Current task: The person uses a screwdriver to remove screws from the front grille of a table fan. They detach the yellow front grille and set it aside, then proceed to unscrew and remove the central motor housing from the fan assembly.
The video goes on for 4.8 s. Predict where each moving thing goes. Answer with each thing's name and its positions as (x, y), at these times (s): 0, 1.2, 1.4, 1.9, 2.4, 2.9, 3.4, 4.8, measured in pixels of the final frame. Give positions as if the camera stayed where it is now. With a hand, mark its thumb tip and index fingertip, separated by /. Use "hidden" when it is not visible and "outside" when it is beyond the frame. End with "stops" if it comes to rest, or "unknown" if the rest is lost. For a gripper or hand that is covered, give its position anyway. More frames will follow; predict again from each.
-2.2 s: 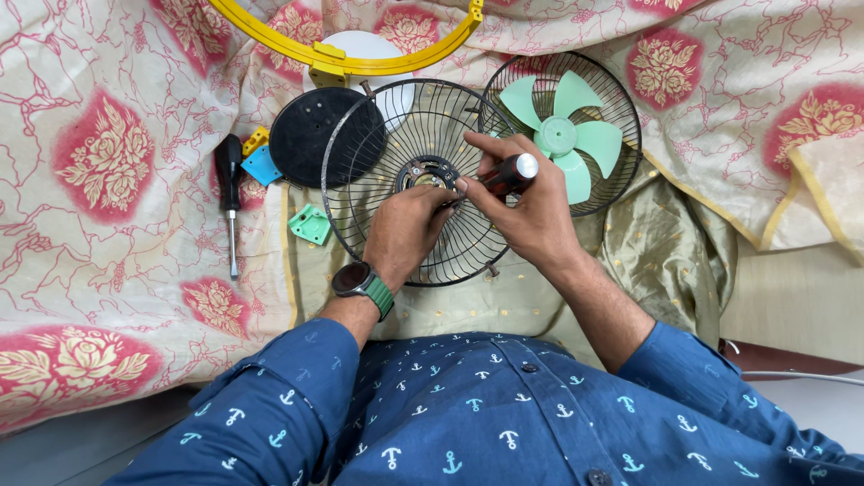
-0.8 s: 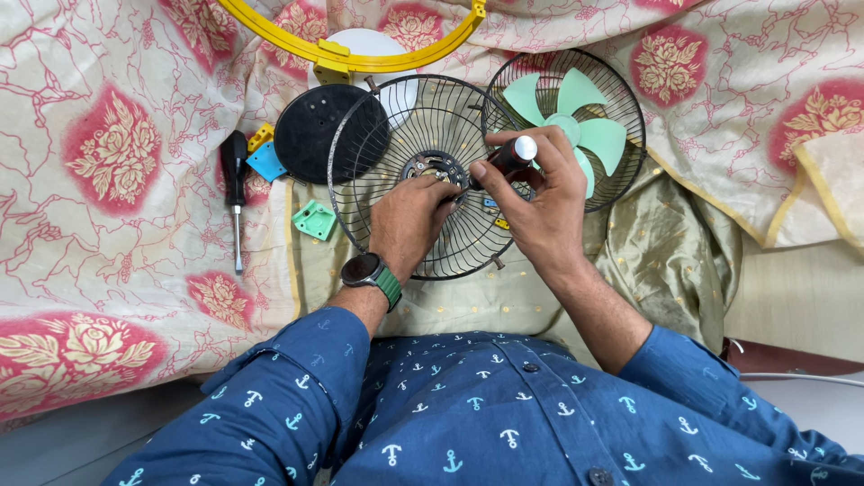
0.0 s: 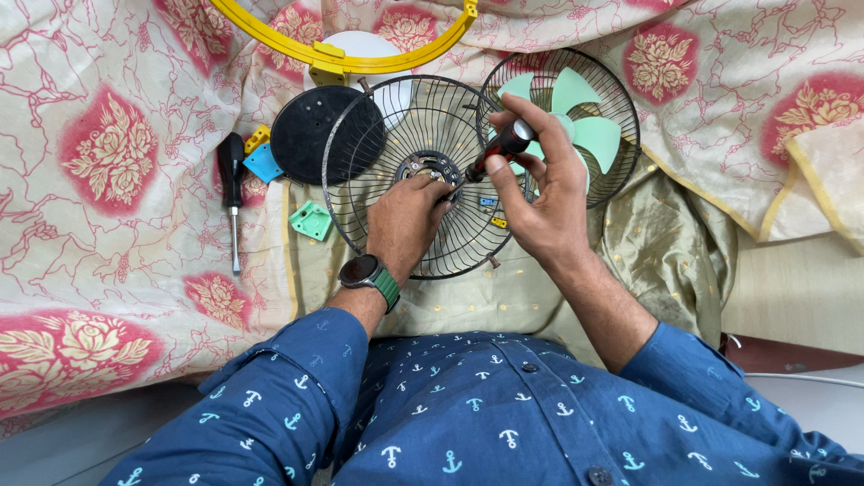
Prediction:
red and black screwdriver: (491, 157) (504, 156) (536, 145) (536, 188) (528, 163) (520, 144) (533, 163) (532, 163)
left hand: (449, 206)/(449, 189) (450, 204)/(446, 186) (443, 206)/(444, 198) (448, 202)/(439, 193) (446, 204)/(438, 198) (445, 202)/(428, 200) (488, 188)/(477, 199) (461, 189)/(450, 172)
right hand: (493, 159)/(507, 100) (533, 144)/(553, 90) (588, 129)/(613, 94) (578, 191)/(564, 193) (570, 173)/(554, 182) (548, 171)/(544, 159) (562, 187)/(534, 156) (502, 190)/(501, 183)

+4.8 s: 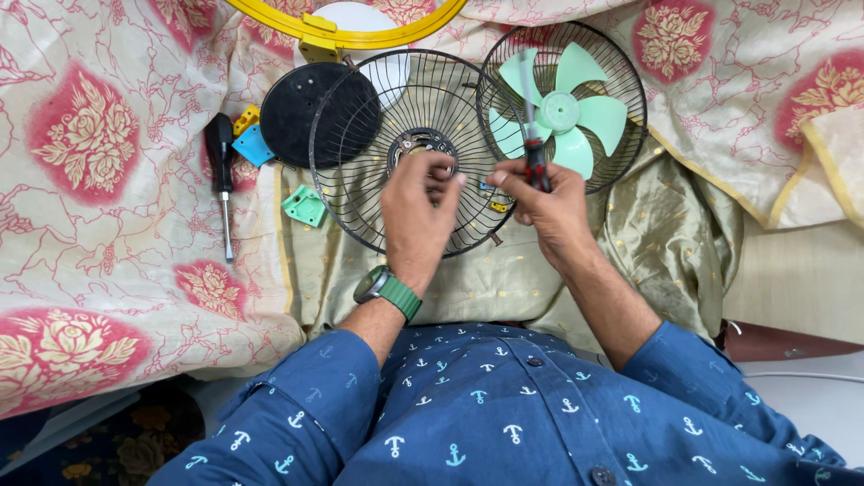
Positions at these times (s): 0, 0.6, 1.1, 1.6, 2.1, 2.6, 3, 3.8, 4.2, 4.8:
red and black screwdriver: (535, 149) (564, 174) (528, 185) (518, 192) (537, 136) (554, 137) (561, 151) (553, 115) (515, 123) (490, 100)
black wire fan grille with motor: (420, 155) (418, 154) (404, 165) (408, 166) (405, 166) (422, 170) (432, 168) (426, 162) (436, 160) (423, 169)
left hand: (460, 178)/(448, 160) (424, 150)/(417, 142) (404, 162)/(402, 155) (412, 163)/(405, 153) (398, 182)/(380, 147) (333, 133)/(316, 131) (340, 112)/(354, 129) (354, 110)/(335, 86) (424, 165)/(417, 122) (415, 164)/(417, 134)
right hand: (503, 177)/(502, 171) (529, 190)/(532, 186) (501, 210)/(504, 205) (500, 216)/(497, 209) (542, 158)/(544, 142) (521, 153)/(537, 143) (526, 159)/(529, 154) (555, 135)/(550, 111) (522, 129)/(543, 100) (487, 96)/(525, 40)

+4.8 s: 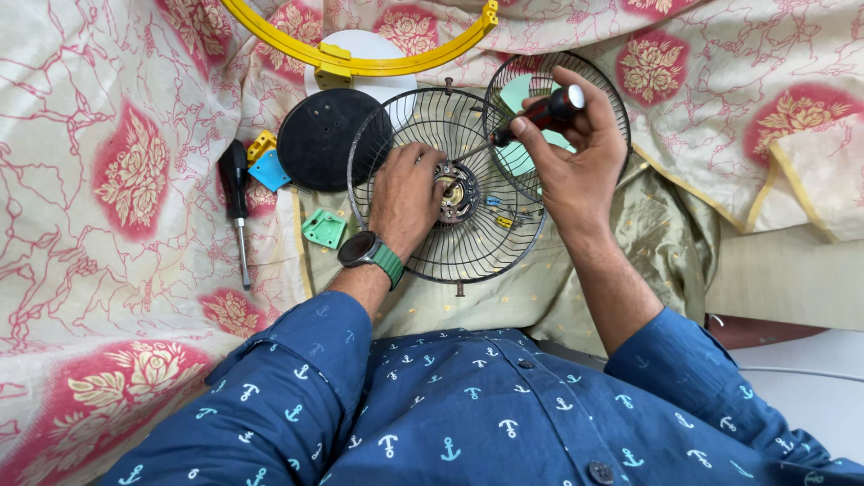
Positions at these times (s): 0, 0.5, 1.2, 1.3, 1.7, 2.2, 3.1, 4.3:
red and black screwdriver: (520, 127) (489, 130) (485, 131) (481, 129) (485, 128) (487, 125) (479, 138) (496, 136)
right hand: (518, 124)/(555, 74) (484, 129)/(511, 73) (477, 130)/(503, 75) (472, 128)/(499, 81) (474, 126)/(507, 70) (476, 109)/(496, 62) (470, 123)/(492, 80) (490, 120)/(523, 78)

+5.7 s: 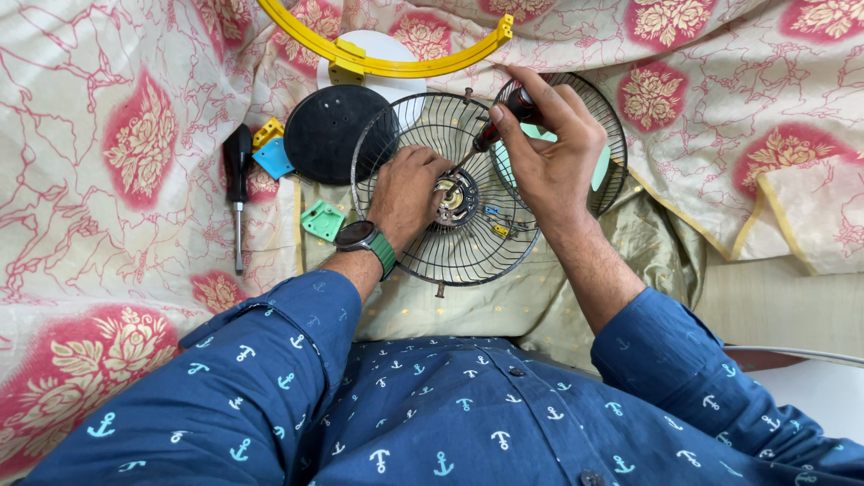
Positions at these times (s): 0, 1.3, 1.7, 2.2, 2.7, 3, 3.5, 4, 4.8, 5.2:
red and black screwdriver: (491, 130) (494, 138) (495, 141) (495, 132) (492, 125) (493, 124) (495, 122) (498, 112) (487, 114) (501, 120)
left hand: (438, 195)/(451, 165) (441, 195)/(455, 170) (439, 194)/(455, 169) (441, 191)/(455, 165) (443, 189)/(455, 161) (443, 185)/(453, 159) (445, 174)/(457, 153) (462, 155)/(468, 145) (466, 159)/(461, 153) (467, 162)/(467, 148)
right hand: (498, 112)/(515, 67) (497, 115)/(518, 72) (510, 120)/(530, 87) (513, 114)/(535, 74) (509, 106)/(524, 65) (501, 111)/(519, 69) (513, 109)/(523, 69) (498, 116)/(536, 52) (468, 141)/(479, 92) (471, 147)/(486, 113)

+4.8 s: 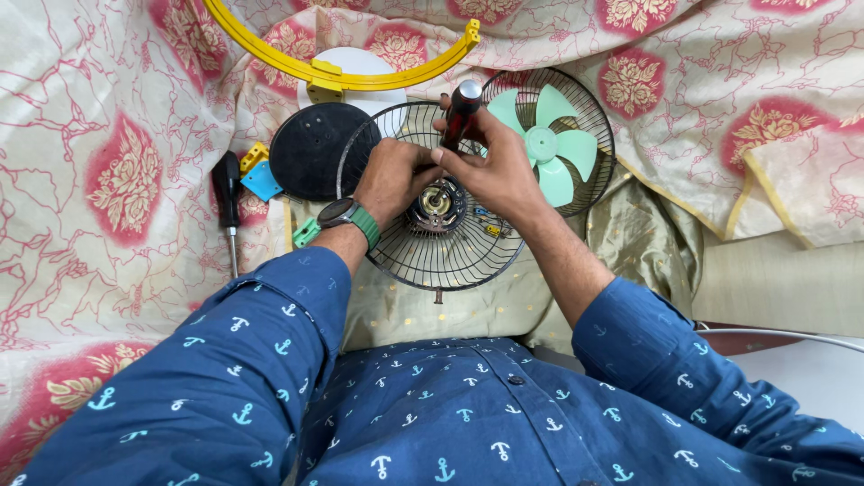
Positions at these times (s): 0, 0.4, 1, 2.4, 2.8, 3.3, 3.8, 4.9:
red and black screwdriver: (456, 124) (473, 129) (468, 114) (463, 133) (472, 127) (471, 119) (465, 119) (474, 122)
left hand: (443, 169)/(438, 163) (445, 172)/(444, 159) (446, 171)/(442, 159) (440, 180)/(440, 169) (442, 175)/(442, 162) (443, 175)/(439, 161) (447, 172)/(444, 159) (433, 186)/(437, 170)
right hand: (440, 152)/(447, 104) (446, 157)/(458, 123) (446, 158)/(458, 151) (441, 165)/(446, 156) (446, 159)/(456, 135) (442, 149)/(458, 123) (440, 152)/(453, 110) (457, 114)/(472, 89)

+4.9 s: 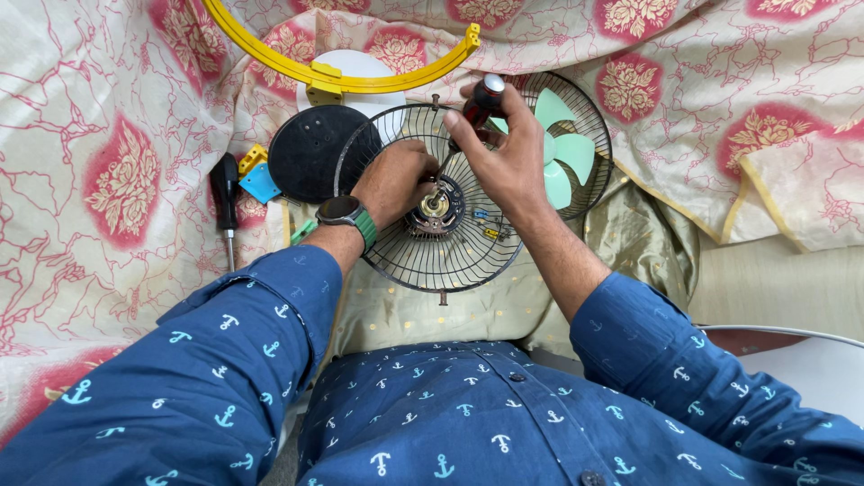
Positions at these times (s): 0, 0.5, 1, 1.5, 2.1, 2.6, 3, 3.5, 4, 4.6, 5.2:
red and black screwdriver: (470, 124) (469, 124) (513, 115) (535, 164) (539, 168) (538, 173) (539, 178) (536, 180) (536, 183) (542, 185) (532, 178)
right hand: (454, 116)/(468, 92) (459, 110)/(472, 84) (554, 78)/(559, 68) (585, 162)/(566, 171) (587, 168)/(568, 177) (587, 174)/(567, 185) (588, 176)/(567, 185) (586, 177)/(565, 185) (586, 178)/(565, 186) (592, 183)/(572, 191) (572, 179)/(546, 185)

